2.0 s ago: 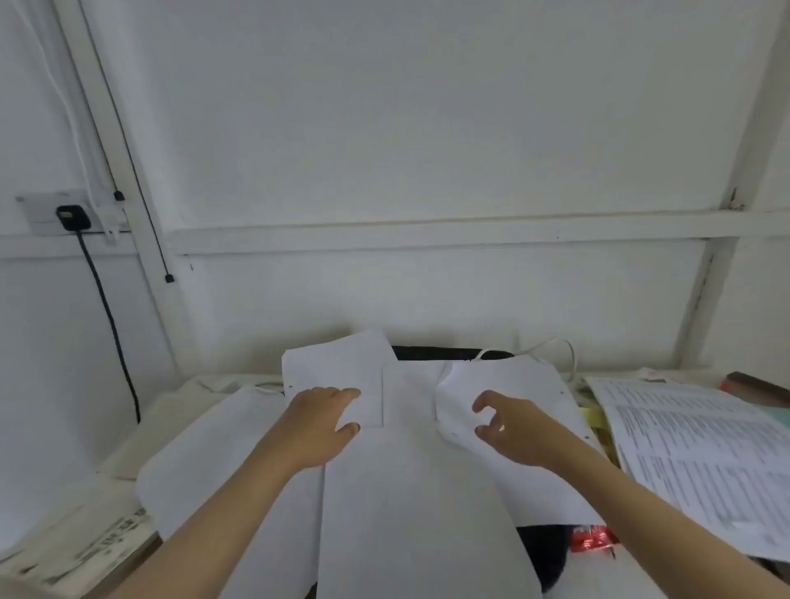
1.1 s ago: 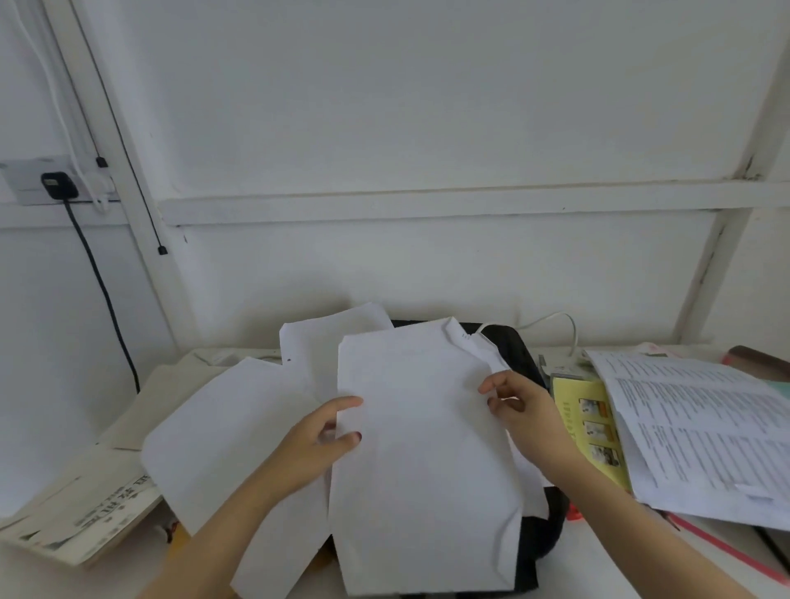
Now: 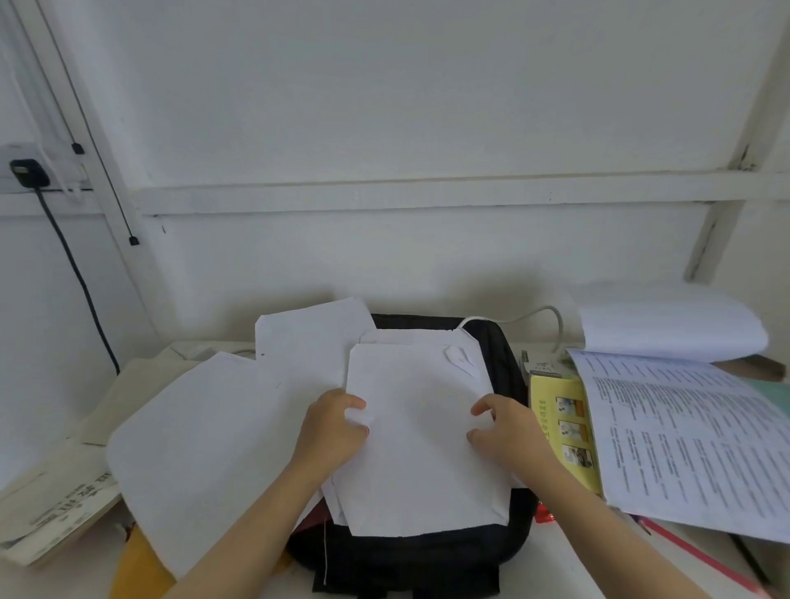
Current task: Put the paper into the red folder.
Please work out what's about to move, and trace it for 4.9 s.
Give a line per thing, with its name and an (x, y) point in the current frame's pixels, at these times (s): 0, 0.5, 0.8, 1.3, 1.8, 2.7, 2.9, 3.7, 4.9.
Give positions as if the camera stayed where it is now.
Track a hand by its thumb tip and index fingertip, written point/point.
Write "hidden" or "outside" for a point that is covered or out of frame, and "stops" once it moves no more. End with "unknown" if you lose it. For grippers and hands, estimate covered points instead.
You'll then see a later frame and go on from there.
stack of blank white paper: (422, 435) (407, 449) (414, 420) (430, 408) (429, 413) (291, 400) (246, 443) (244, 453) (332, 383)
left hand: (360, 423)/(364, 397) (355, 411)/(366, 393) (356, 382)/(365, 363) (372, 402)/(378, 380) (387, 407)/(385, 383) (227, 433)/(233, 394) (178, 486)/(178, 449) (162, 491)/(154, 457) (283, 380)/(279, 359)
right hand: (470, 426)/(469, 404) (465, 415)/(462, 404) (474, 409)/(456, 394) (485, 391)/(470, 374) (466, 403)/(472, 391) (356, 376)/(332, 371) (311, 400)/(285, 400) (298, 411)/(267, 410) (374, 363)/(359, 359)

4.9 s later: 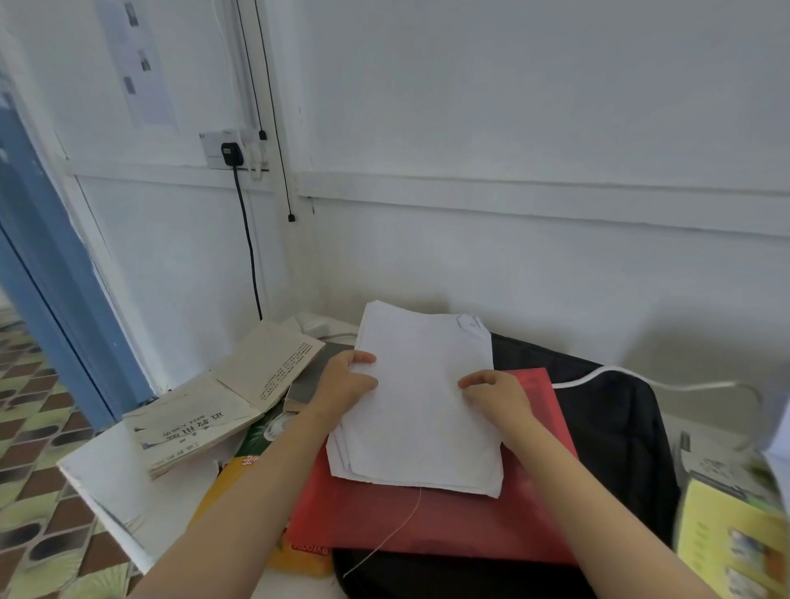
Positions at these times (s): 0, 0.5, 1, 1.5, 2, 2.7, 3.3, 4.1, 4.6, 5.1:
stack of blank white paper: (420, 399) (440, 301) (446, 314) (449, 325) (449, 340) (463, 423) (536, 422) (576, 498) outside outside
red plastic envelope folder: (432, 506) (432, 506) (432, 506) (432, 506) (432, 506) (432, 506) (379, 502) (282, 482) (290, 492) (302, 490)
left hand: (372, 380)/(374, 357) (374, 343)/(395, 312) (391, 347)/(409, 336) (407, 371)/(418, 358) (396, 369)/(401, 342) (383, 427)/(398, 399) (388, 451)/(396, 440) (365, 578)/(382, 598) outside/(374, 560) (340, 579)/(358, 565)
right hand: (471, 391)/(455, 382) (486, 341)/(467, 329) (488, 346)/(471, 335) (482, 357)/(468, 335) (489, 361)/(480, 327) (519, 447)/(508, 397) (584, 474)/(594, 428) (630, 579)/(666, 524) outside outside

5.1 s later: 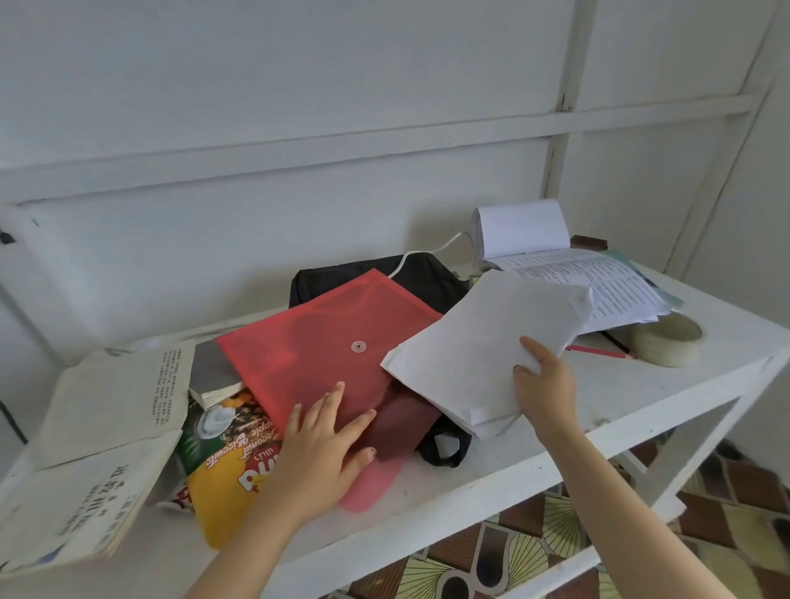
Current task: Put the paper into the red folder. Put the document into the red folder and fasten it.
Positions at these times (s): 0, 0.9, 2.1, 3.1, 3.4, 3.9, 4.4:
stack of blank white paper: (490, 348) (455, 385) (416, 363) (394, 350) (393, 346) (385, 354) hidden
red plastic envelope folder: (339, 364) (328, 318) (348, 313) (382, 336) (384, 335) (379, 340) (384, 342)
left hand: (368, 433)/(358, 440) (351, 381)/(315, 311) (363, 432)/(354, 331) (370, 461)/(360, 330) (367, 459)/(354, 328) (361, 463)/(359, 338) (377, 392)/(359, 416)
right hand: (529, 363)/(527, 334) (509, 381)/(491, 351) (474, 354)/(461, 327) (406, 356)/(426, 326) (384, 369)/(414, 324) (394, 368)/(404, 332) (452, 356)/(445, 361)

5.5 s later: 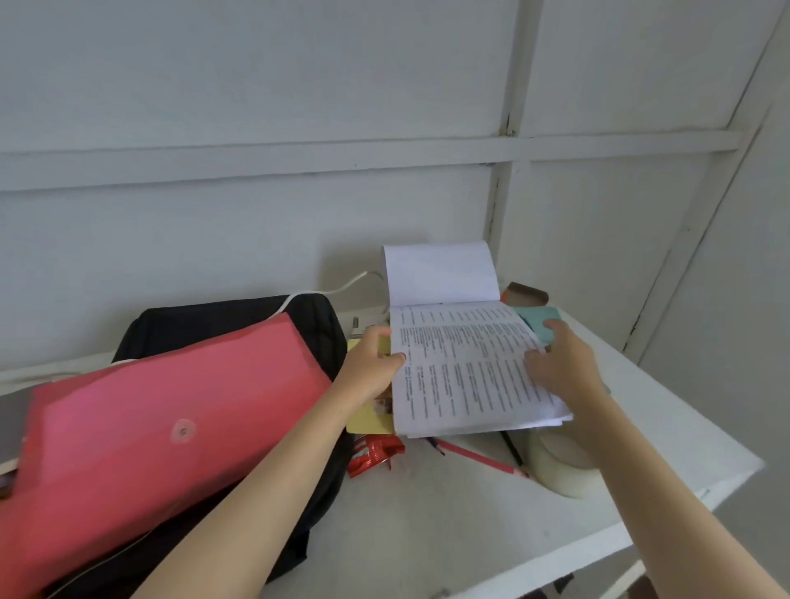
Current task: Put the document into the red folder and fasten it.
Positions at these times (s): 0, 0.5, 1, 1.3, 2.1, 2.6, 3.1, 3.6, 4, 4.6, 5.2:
printed multi-page document: (467, 356) (468, 358) (463, 368) (455, 367) (460, 381) (455, 380) (457, 348) (397, 390) (295, 462) (205, 482) (254, 451)
left hand: (404, 354)/(397, 330) (405, 368)/(402, 323) (395, 375)/(385, 321) (354, 313)/(366, 314) (336, 315)/(385, 323) (404, 340)/(409, 346) (391, 339)/(401, 296) (330, 357)/(328, 308) (239, 404)/(245, 353) (150, 447)/(172, 431) (71, 471)/(107, 433)
right hand: (531, 350)/(546, 318) (522, 323)/(519, 313) (514, 271)/(503, 270) (523, 253)/(503, 259) (562, 293)/(494, 333) (525, 319)/(494, 347) (517, 328)/(515, 306) (454, 353)/(444, 305) (371, 409)/(358, 379) (302, 468)/(276, 428) (324, 487)/(324, 421)

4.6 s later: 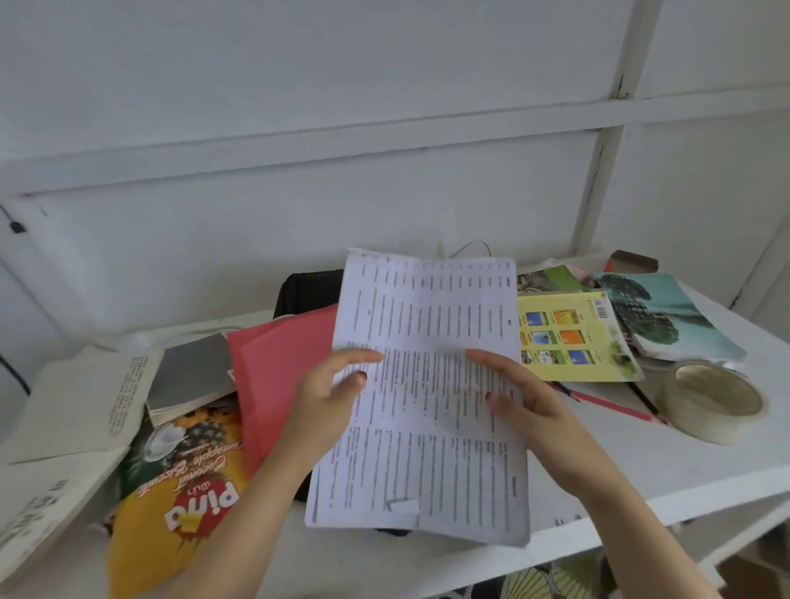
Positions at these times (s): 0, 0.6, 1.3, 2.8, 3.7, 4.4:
red plastic envelope folder: (281, 377) (281, 377) (334, 375) (359, 340) (342, 339) (339, 339)
printed multi-page document: (422, 395) (443, 379) (485, 405) (490, 559) (433, 402) (395, 423)
left hand: (362, 372)/(386, 357) (315, 384)/(316, 362) (336, 484)/(349, 455) (345, 457)/(307, 338) (324, 484)/(313, 361) (320, 483)/(316, 367)
right hand: (488, 393)/(467, 359) (506, 410)/(503, 356) (547, 452)/(541, 400) (559, 526)/(525, 457) (487, 453)/(493, 398) (438, 435)/(446, 392)

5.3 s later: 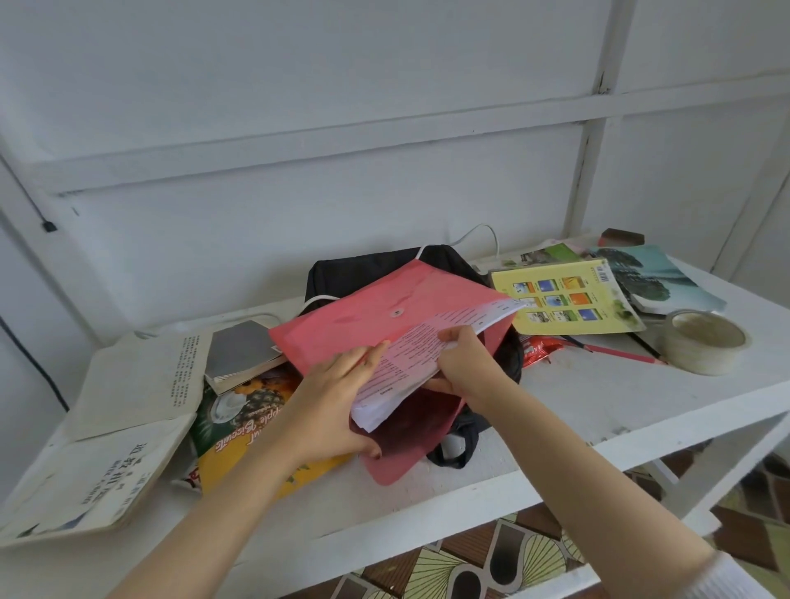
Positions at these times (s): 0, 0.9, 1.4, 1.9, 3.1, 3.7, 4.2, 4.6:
red plastic envelope folder: (389, 331) (384, 337) (382, 347) (383, 348) (371, 343) (378, 332) (387, 331) (386, 327)
printed multi-page document: (417, 358) (407, 358) (402, 370) (401, 369) (356, 330) stops
left hand: (388, 454)/(386, 331) (381, 458)/(378, 339) (375, 426)/(376, 349) (359, 419)/(372, 355) (357, 402)/(349, 356) (397, 383)/(385, 348) (407, 368)/(391, 331) (406, 371)/(392, 336)
right hand: (435, 355)/(433, 337) (427, 379)/(429, 367) (448, 381)/(433, 357) (413, 390)/(412, 369) (407, 359)/(404, 310) (419, 362)/(424, 355) (407, 335)/(408, 333) (399, 342)/(397, 337)

